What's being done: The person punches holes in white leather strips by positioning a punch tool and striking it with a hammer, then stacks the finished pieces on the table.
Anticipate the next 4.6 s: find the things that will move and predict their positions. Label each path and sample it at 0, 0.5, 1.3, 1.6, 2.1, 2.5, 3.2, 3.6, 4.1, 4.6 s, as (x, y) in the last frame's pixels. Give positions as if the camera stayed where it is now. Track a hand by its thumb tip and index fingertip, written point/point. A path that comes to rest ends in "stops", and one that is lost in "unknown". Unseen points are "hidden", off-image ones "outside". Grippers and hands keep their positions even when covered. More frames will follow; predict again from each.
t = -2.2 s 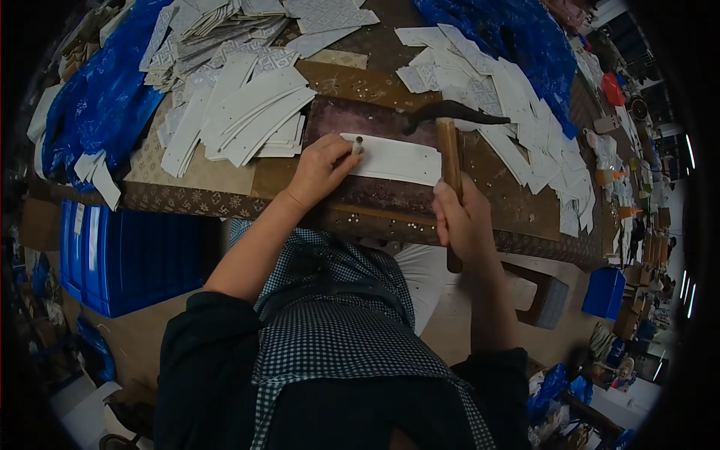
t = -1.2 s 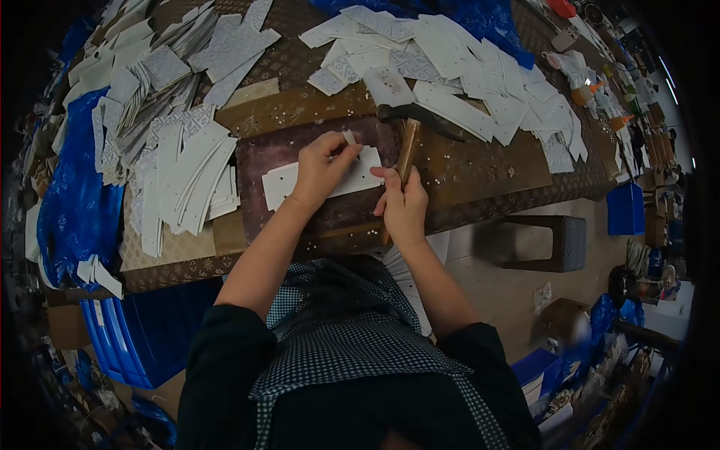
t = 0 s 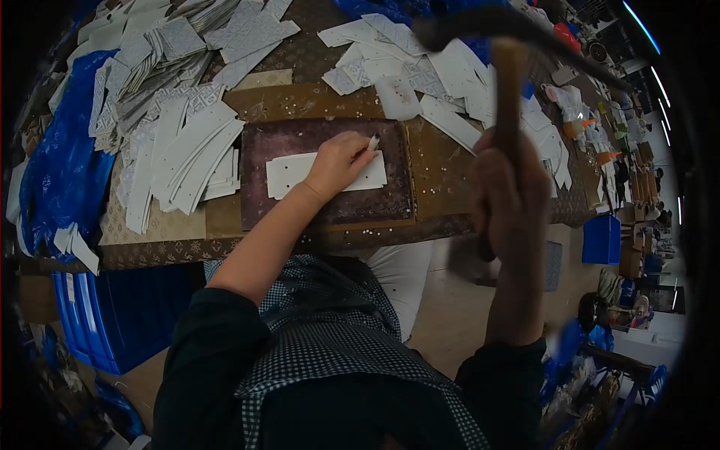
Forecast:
wooden-handled hammer: (507, 92) (438, 155) (415, 161) (415, 161) (578, 148) (505, 136) (415, 160) (426, 163) (439, 168) (471, 180)
small white-wrapped hole punch: (372, 144) (374, 142) (365, 157) (368, 159) (376, 160) (376, 162) (374, 160) (329, 155) (318, 166) (391, 262)
stack of white leather strips: (326, 174) (326, 174) (326, 174) (326, 174) (326, 174) (326, 174) (326, 174) (333, 173) (322, 184) (405, 254)
left hand: (373, 155)/(368, 150) (373, 155)/(369, 148) (368, 172)/(368, 163) (371, 173)/(372, 165) (376, 175)/(374, 167) (374, 175)/(371, 168) (372, 173)/(372, 163) (338, 163)/(335, 156) (319, 187)/(314, 162) (383, 266)/(393, 256)
right hand: (489, 149)/(477, 156) (427, 182)/(422, 191) (401, 177)/(394, 179) (401, 177)/(394, 179) (523, 183)/(508, 181) (491, 196)/(484, 192) (403, 175)/(396, 176) (411, 175)/(402, 177) (425, 179)/(415, 178) (457, 186)/(450, 189)

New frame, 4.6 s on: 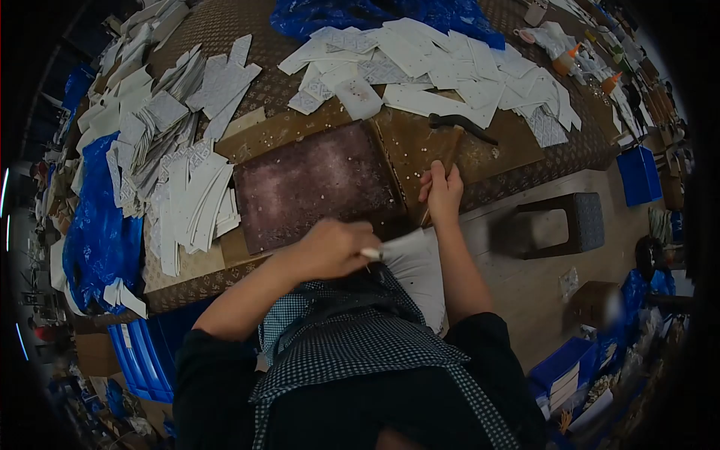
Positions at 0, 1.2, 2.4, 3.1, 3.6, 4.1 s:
wooden-handled hammer: (450, 151) (440, 154) (433, 166) (323, 162) (326, 161) (318, 164)
small white-wrapped hole punch: (372, 254) (214, 205) (236, 181) (247, 187) (253, 183) (256, 179)
stack of white leather strips: hidden (218, 215) (280, 187) (294, 192) stops
left hand: (365, 260)/(374, 248) (225, 204)/(216, 191) (246, 186)/(245, 181) (253, 191)/(254, 182) (259, 189)/(256, 188) (264, 186)/(261, 182)
right hand: (436, 162)/(432, 167) (440, 164)/(438, 172) (423, 181)/(421, 189) (315, 186)/(321, 187) (318, 184)/(323, 187) (315, 191)/(319, 196)

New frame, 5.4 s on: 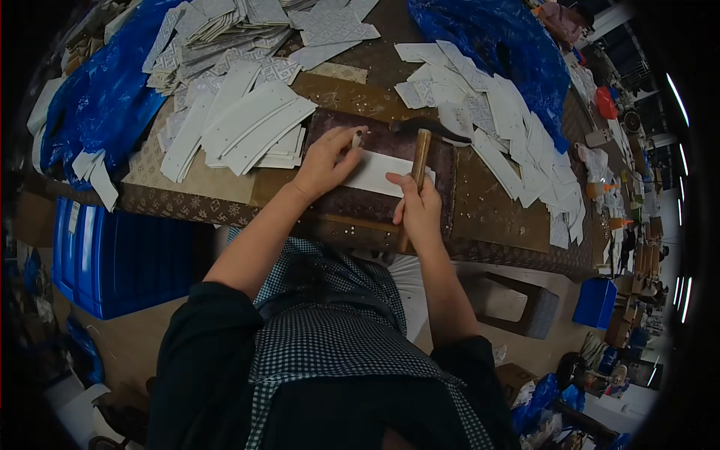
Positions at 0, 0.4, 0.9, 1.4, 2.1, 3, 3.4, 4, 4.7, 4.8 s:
wooden-handled hammer: (420, 160) (422, 165) (422, 164) (440, 136) (482, 131) (460, 182) (460, 182) (565, 162) (524, 166) (481, 189)
small white-wrapped hole punch: (357, 139) (341, 129) (341, 157) (352, 158) (354, 159) (387, 142) (424, 156) (434, 162) stops
left hand: (360, 151)/(358, 142) (350, 143)/(343, 139) (344, 166)/(345, 160) (353, 171)/(353, 163) (351, 172)/(352, 164) (393, 152)/(390, 148) (425, 167)/(424, 162) (433, 172)/(431, 166) stops
right hand: (408, 174)/(401, 182) (411, 177)/(402, 182) (409, 177)/(402, 183) (427, 177)/(420, 181) (440, 180)/(440, 184) (448, 191)/(438, 194) (447, 192)/(438, 195) (545, 183)/(533, 180) (509, 194)/(504, 201) (477, 207)/(473, 213)

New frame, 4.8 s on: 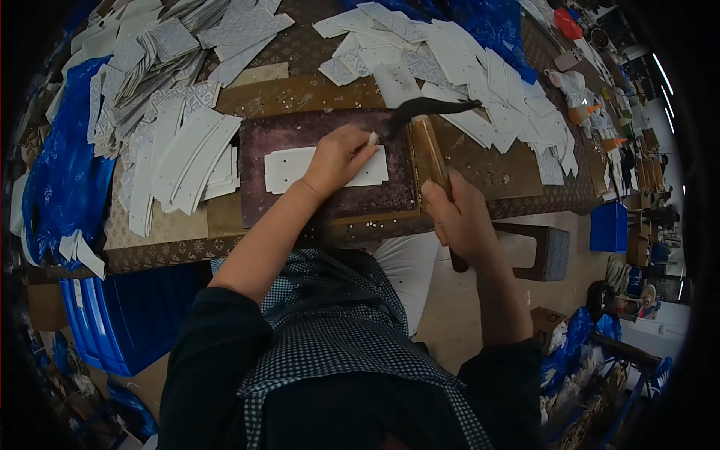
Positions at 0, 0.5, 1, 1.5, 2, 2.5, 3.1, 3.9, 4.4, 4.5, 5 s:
wooden-handled hammer: (429, 154) (419, 152) (418, 153) (415, 154) (425, 179) (431, 186) (417, 157) (422, 158) (423, 175) stops
small white-wrapped hole punch: (374, 138) (356, 127) (364, 152) (373, 160) (373, 163) (373, 165) (356, 161) (338, 137) (308, 152) (302, 155) (268, 174)
left hand: (374, 147)/(369, 141) (359, 137)/(353, 136) (366, 166)/(367, 157) (374, 172)/(372, 163) (373, 172)/(368, 166) (375, 174)/(369, 168) (369, 171)/(358, 164) (352, 143)/(355, 146) (304, 183)/(291, 155) (303, 180)/(290, 156) (288, 190)/(279, 181)
right hand: (428, 178)/(428, 184) (406, 168)/(397, 172) (404, 168)/(397, 172) (400, 174)/(397, 178) (435, 208)/(437, 209) (431, 218)/(439, 213) (414, 162)/(401, 178) (417, 171)/(421, 181) (371, 197)/(385, 174) (373, 199)/(386, 175) (378, 202)/(391, 176)

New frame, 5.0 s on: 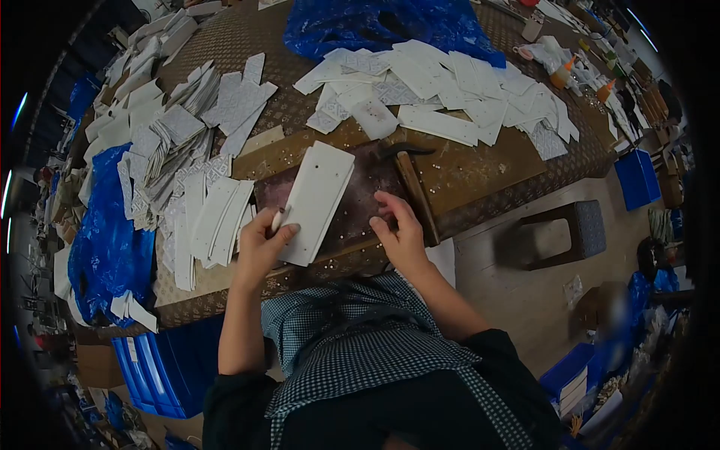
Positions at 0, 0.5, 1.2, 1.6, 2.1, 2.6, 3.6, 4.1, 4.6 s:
small white-wrapped hole punch: (277, 219) (298, 230) hidden hidden (273, 235) (274, 229) hidden hidden hidden
stack of white leather strips: (316, 202) (336, 241) (305, 264) (307, 271) (319, 244) (329, 239) hidden hidden hidden
left hand: (295, 229)/(288, 224) (316, 237)/(317, 223) (292, 254)/(306, 238) (293, 263)/(305, 254) (288, 233)/(293, 238) (290, 224)/(294, 232) (143, 240)/(180, 196) unknown
right hand: (372, 222)/(378, 198) (352, 245)/(351, 231) (313, 272)/(305, 259) (307, 277)/(305, 269) (364, 280)/(360, 272) (353, 265)/(353, 265) unknown

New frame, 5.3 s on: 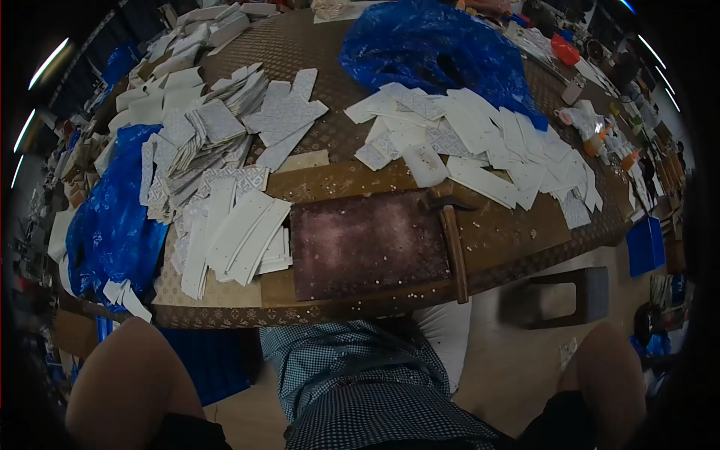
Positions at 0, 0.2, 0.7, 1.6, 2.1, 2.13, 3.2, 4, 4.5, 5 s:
wooden-handled hammer: (453, 244) (453, 244) (453, 244) (455, 235) (485, 242) (489, 244) (406, 230) (405, 232) (397, 187) (425, 153)
small white-wrapped hole punch: hidden hidden (197, 266) hidden hidden hidden (302, 242) (321, 230) stops
stack of white leather strips: hidden hidden (235, 236) (242, 238) (342, 225) (354, 228) (355, 249) stops
right hand: (557, 376)/(585, 245) (565, 365)/(591, 231) (481, 268)/(488, 247) (455, 245)/(457, 253) (473, 259)/(473, 256) (474, 263)/(475, 259) (390, 251)/(390, 251) (390, 251)/(390, 252) (367, 244)/(376, 220) (363, 227)/(370, 209)

